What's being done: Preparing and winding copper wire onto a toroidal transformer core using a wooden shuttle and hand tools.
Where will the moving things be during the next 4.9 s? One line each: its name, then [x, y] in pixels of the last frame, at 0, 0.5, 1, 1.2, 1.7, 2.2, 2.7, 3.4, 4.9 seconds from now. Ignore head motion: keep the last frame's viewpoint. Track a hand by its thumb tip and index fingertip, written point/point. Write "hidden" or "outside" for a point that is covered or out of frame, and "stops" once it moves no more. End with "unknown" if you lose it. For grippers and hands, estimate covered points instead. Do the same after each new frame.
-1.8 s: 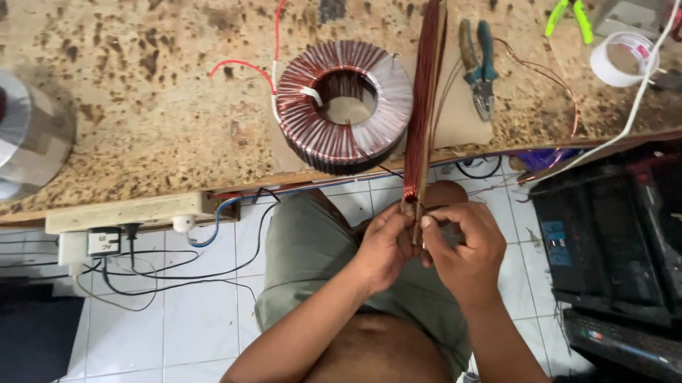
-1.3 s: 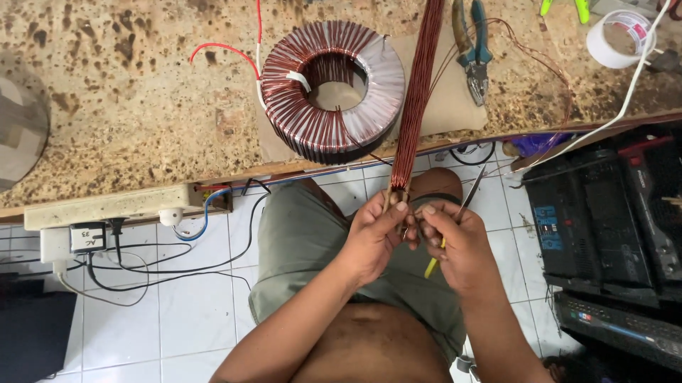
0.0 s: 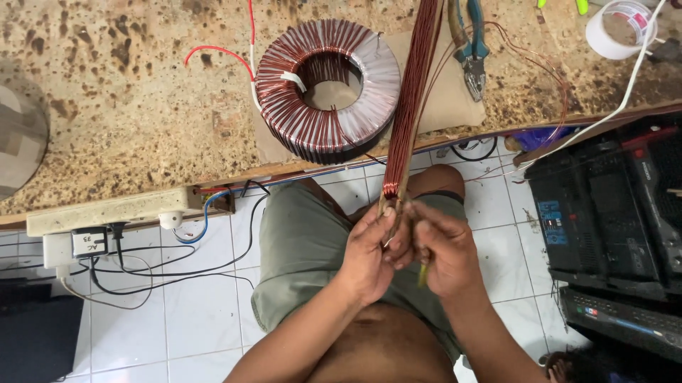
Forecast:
yellow-handled knife: [424, 253] [423, 245] [417, 245] [416, 265] [422, 244] [467, 232] [435, 196] [458, 216] [472, 159]
left hand: [395, 211]/[400, 212] [394, 212]/[398, 219] [395, 209]/[407, 216] [396, 204]/[403, 223] [395, 211]/[400, 225] [393, 211]/[394, 219] [387, 206]/[387, 210] [387, 199]/[404, 201] [388, 191]/[400, 190]
right hand: [420, 224]/[414, 201] [413, 236]/[411, 202] [413, 232]/[413, 211] [440, 231]/[438, 210] [412, 234]/[411, 214] [475, 209]/[470, 182] [426, 195]/[414, 193] [426, 282]/[440, 245] [400, 230]/[447, 196]

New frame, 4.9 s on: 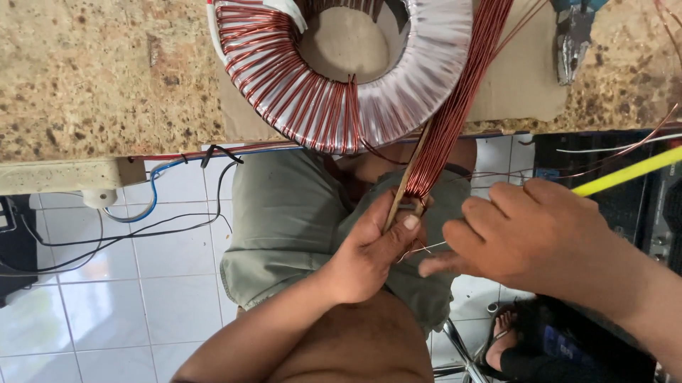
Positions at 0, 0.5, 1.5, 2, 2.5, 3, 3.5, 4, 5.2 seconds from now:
yellow-handled knife: [549, 202] [561, 190] [564, 198] [564, 218] [474, 245] [490, 263] [505, 244] hidden [555, 342]
left hand: [413, 218]/[428, 212] [418, 218]/[434, 208] [423, 209]/[437, 195] [425, 211]/[438, 196] [426, 206]/[441, 200] [415, 256]/[424, 210] [443, 252]/[448, 233] [449, 246]/[465, 240] [493, 238]/[499, 236]
right hand: [419, 272]/[496, 245] [418, 283]/[499, 254] [423, 257]/[500, 243] [426, 304]/[501, 278] [445, 237]/[438, 255] [433, 267]/[450, 241] [506, 250]/[471, 236] [529, 249]/[495, 224] [578, 300]/[598, 257]

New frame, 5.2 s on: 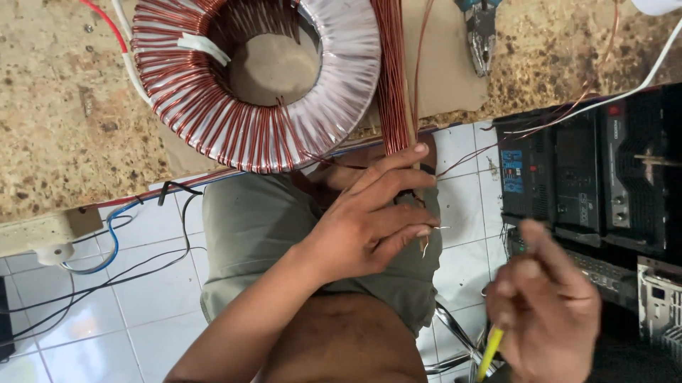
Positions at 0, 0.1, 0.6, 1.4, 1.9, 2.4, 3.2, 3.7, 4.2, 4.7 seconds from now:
wooden shuttle wound with copper wire: [395, 57] [393, 59] [394, 56] [399, 50] [397, 52] [399, 43] [391, 31] stops
yellow-handled knife: [503, 314] [472, 315] [463, 301] [502, 318] [455, 303] [458, 287] [596, 40] outside stops
left hand: [426, 227]/[434, 223] [419, 221]/[436, 220] [429, 221]/[432, 218] [424, 227]/[417, 213] [438, 228]/[428, 202] [421, 213]/[430, 194] [367, 248]/[396, 226] [216, 254]/[236, 241] [197, 251]/[215, 233] [66, 192]/[76, 169]
right hand: [519, 270]/[529, 227] [474, 275]/[487, 228] [470, 252]/[477, 216] [535, 272]/[546, 222] [473, 257]/[481, 221] [457, 250]/[462, 209] [589, 65]/[577, 43] [514, 100]/[510, 52] [536, 89]/[535, 73] [523, 167]/[501, 166]

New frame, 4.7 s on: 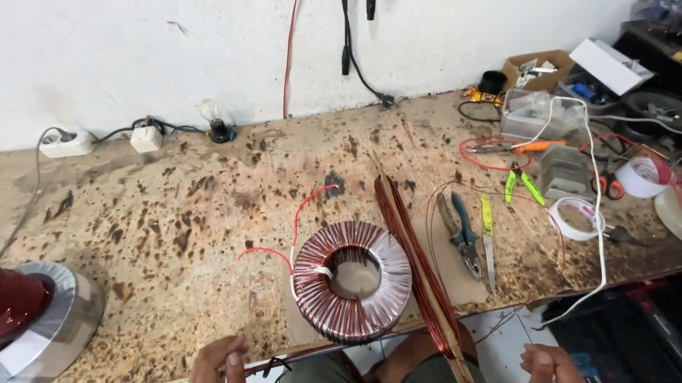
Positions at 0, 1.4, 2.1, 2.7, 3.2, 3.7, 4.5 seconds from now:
yellow-handled knife: [488, 239] [488, 239] [487, 238] [494, 250] [517, 245] [538, 210] [432, 229]
left hand: [232, 354]/[240, 339] [379, 236]/[389, 217] [388, 240]/[390, 231] [380, 226]/[390, 224] [387, 235]/[393, 230] [391, 236]/[393, 230] [390, 225]/[392, 225]
right hand: [536, 344]/[525, 347] [487, 283]/[494, 266] [505, 296]/[508, 303] [519, 310]/[519, 303] [566, 276]/[557, 272] [548, 197]/[586, 176] [420, 229]/[411, 218]

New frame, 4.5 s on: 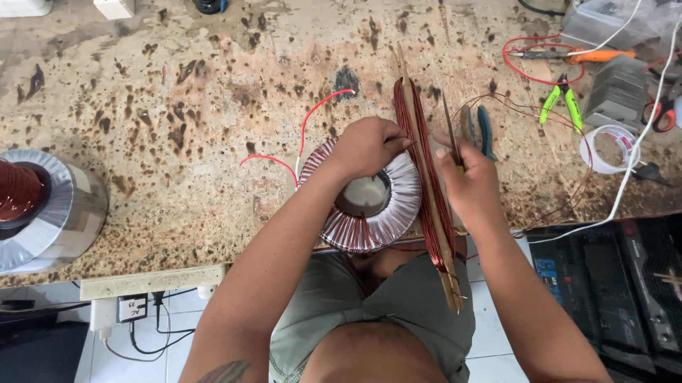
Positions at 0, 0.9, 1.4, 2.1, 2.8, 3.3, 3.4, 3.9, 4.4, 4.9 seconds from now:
yellow-handled knife: [456, 152] [417, 146] [431, 153] [466, 157] [480, 86] [446, 89] [444, 92] [464, 98] [461, 97] [458, 96]
left hand: [408, 142]/[410, 141] [403, 145]/[404, 148] [410, 140]/[397, 154] [406, 142]/[409, 140] [405, 147]/[410, 145] stops
right hand: [444, 153]/[435, 137] [411, 148]/[412, 133] [425, 153]/[426, 131] [456, 116]/[452, 94] [456, 104]/[438, 106] [415, 153]/[435, 124] [420, 162]/[434, 131] [431, 174]/[451, 138] [427, 168]/[451, 133] [424, 172]/[446, 133]

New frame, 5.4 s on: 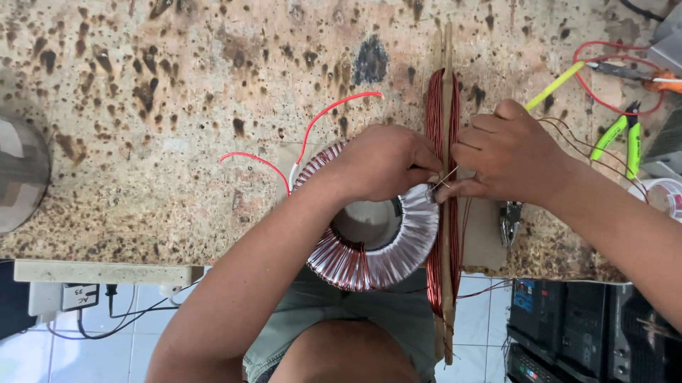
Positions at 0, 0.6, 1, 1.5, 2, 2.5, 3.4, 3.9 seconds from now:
yellow-handled knife: [509, 123] [541, 134] [503, 188] [463, 246] [466, 246] [492, 242] [534, 203] [529, 248]
left hand: [432, 177]/[440, 176] [436, 176]/[438, 178] [437, 176]/[437, 175] [438, 171]/[429, 174] [437, 172]/[431, 173] [437, 168]/[432, 171] [438, 167]/[433, 171] [451, 171]/[437, 175]
right hand: [438, 201]/[473, 160] [450, 211]/[495, 178] [514, 204]/[513, 202] [451, 205]/[453, 174] [458, 194]/[451, 170] [491, 181]/[487, 152] [546, 143]/[543, 111] [536, 203]/[535, 184]

